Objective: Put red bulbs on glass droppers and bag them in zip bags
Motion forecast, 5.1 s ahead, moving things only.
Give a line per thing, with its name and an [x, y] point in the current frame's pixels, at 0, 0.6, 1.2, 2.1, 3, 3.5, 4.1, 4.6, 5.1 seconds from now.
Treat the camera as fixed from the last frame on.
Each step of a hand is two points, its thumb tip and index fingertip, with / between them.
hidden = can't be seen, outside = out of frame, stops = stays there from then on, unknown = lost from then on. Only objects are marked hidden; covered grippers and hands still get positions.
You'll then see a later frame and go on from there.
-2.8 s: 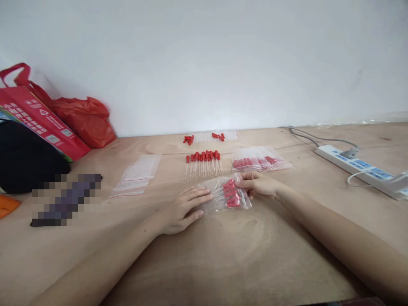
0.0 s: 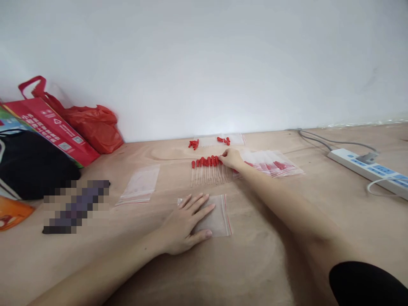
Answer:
clear zip bag: [207, 216] [229, 212] [230, 211] [230, 210] [233, 213] [230, 213] stops
glass dropper with red bulb: [222, 167] [261, 191] [259, 195] [240, 204] [232, 211] stops
glass dropper with red bulb: hidden [227, 169] [227, 169] [227, 169] [227, 169] [227, 169] [230, 165] [262, 185] [258, 183]
left hand: [210, 235]/[216, 207] [237, 228]/[236, 203] unknown
right hand: [220, 156]/[221, 160] [269, 170]/[272, 174] [265, 176]/[269, 180] [245, 205]/[249, 201] [246, 211]/[242, 216] [232, 165]/[232, 166] [227, 156]/[227, 154] [270, 173]/[267, 169] [265, 180]/[266, 177]

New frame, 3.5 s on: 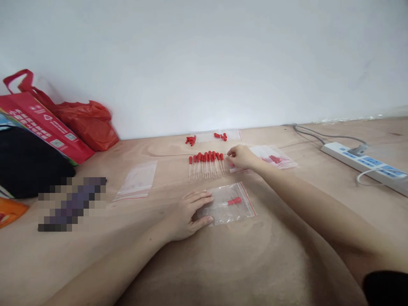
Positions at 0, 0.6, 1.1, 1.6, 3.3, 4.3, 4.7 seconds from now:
glass dropper with red bulb: [223, 164] [227, 159] [258, 178] [254, 176] [228, 198] [228, 198] hidden
glass dropper with red bulb: hidden hidden [220, 163] [220, 163] [221, 161] [251, 178] [238, 188]
left hand: [212, 219]/[215, 201] [211, 221]/[215, 202] [212, 218]/[215, 200] [211, 217]/[214, 196] [211, 220]/[214, 200] [210, 218]/[218, 196] [209, 217]/[216, 193]
right hand: [229, 160]/[229, 161] [224, 151]/[224, 149] [265, 167]/[263, 163] [260, 173]/[262, 170] [217, 152]/[217, 152] [260, 170]/[264, 171] [244, 187]/[247, 185]

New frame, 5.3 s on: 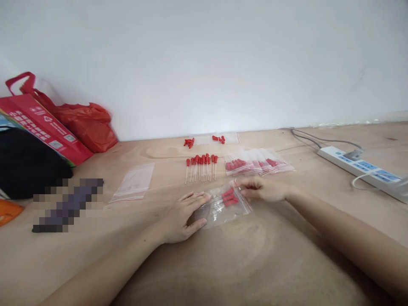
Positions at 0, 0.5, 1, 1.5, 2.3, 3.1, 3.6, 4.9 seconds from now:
glass dropper with red bulb: [215, 166] [215, 166] [237, 161] [252, 179] [245, 182] [224, 192] [221, 194] [221, 194]
glass dropper with red bulb: hidden hidden [212, 165] [212, 165] [212, 165] [212, 165] [212, 165] [261, 182]
right hand: [240, 194]/[233, 196] [214, 158]/[216, 161] [243, 147]/[241, 143] [263, 166]/[263, 164] [254, 174]/[258, 174] [233, 187]/[232, 188] [239, 187]/[235, 190] [264, 169]/[265, 167]

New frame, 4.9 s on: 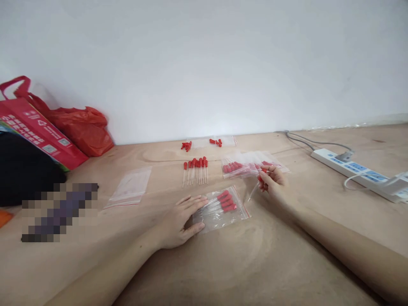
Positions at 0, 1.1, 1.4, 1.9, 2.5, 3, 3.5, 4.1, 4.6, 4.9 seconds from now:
clear zip bag: [220, 209] [220, 206] [218, 206] [218, 207] [224, 209] [229, 206] [240, 141] [222, 163] stops
clear zip bag: [131, 185] [131, 185] [131, 185] [131, 185] [131, 185] [131, 185] [131, 185] [131, 185] [135, 179] [138, 178]
glass dropper with red bulb: [256, 184] [253, 192] [235, 205] [226, 212] [229, 214] [231, 215] hidden hidden hidden hidden
left hand: [202, 224]/[208, 202] [204, 224]/[209, 202] [203, 224]/[209, 202] [204, 224]/[209, 202] [204, 230]/[213, 207] [202, 227]/[210, 202] [203, 226]/[209, 202] [170, 186]/[165, 184] [140, 188]/[133, 191] [135, 190]/[139, 188]
right hand: [259, 171]/[260, 169] [256, 187]/[261, 188] [242, 206]/[244, 204] [237, 210]/[237, 212] [237, 199]/[240, 193] [242, 195]/[244, 198] [245, 146]/[242, 146] [213, 172]/[219, 170] [205, 166]/[207, 162] unknown

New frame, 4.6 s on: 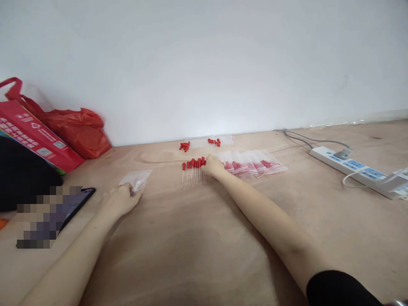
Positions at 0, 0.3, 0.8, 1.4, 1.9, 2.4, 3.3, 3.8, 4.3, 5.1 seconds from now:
clear zip bag: [134, 182] [137, 181] [148, 165] [224, 222] [212, 212] [211, 211] [211, 210] [212, 210] [215, 208] [221, 212]
glass dropper with red bulb: [205, 171] [212, 171] [229, 170] [257, 190] [255, 190] [252, 189] [250, 193] [228, 205] [229, 203] [223, 213]
left hand: [139, 191]/[131, 194] [134, 192]/[138, 191] [151, 179]/[153, 172] [212, 239]/[220, 222] [221, 247]/[227, 219] [222, 249]/[227, 222] [224, 250]/[228, 222] [221, 251]/[228, 221] [207, 225]/[214, 202] [205, 221]/[211, 205]

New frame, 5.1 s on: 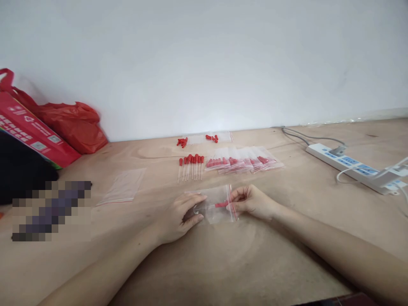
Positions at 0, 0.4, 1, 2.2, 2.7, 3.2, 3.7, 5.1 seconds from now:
clear zip bag: [214, 205] [219, 197] [218, 201] [216, 201] [216, 200] [216, 200] [217, 199] [226, 196]
glass dropper with red bulb: [216, 207] [222, 198] [216, 198] stops
glass dropper with red bulb: [202, 167] [202, 167] [202, 167] [247, 177] [229, 186] [219, 193] [223, 190] [223, 190]
left hand: [200, 215]/[206, 199] [197, 210]/[202, 200] [197, 215]/[206, 202] [194, 214]/[204, 203] [195, 213]/[203, 196] [195, 214]/[204, 201] [197, 216]/[204, 203] [186, 156]/[184, 155]
right hand: [227, 207]/[229, 205] [234, 197]/[232, 200] [214, 159]/[212, 161] [256, 167]/[260, 167] [238, 182]/[243, 182] [230, 188]/[226, 189] [229, 194]/[231, 195] [234, 210]/[224, 189]

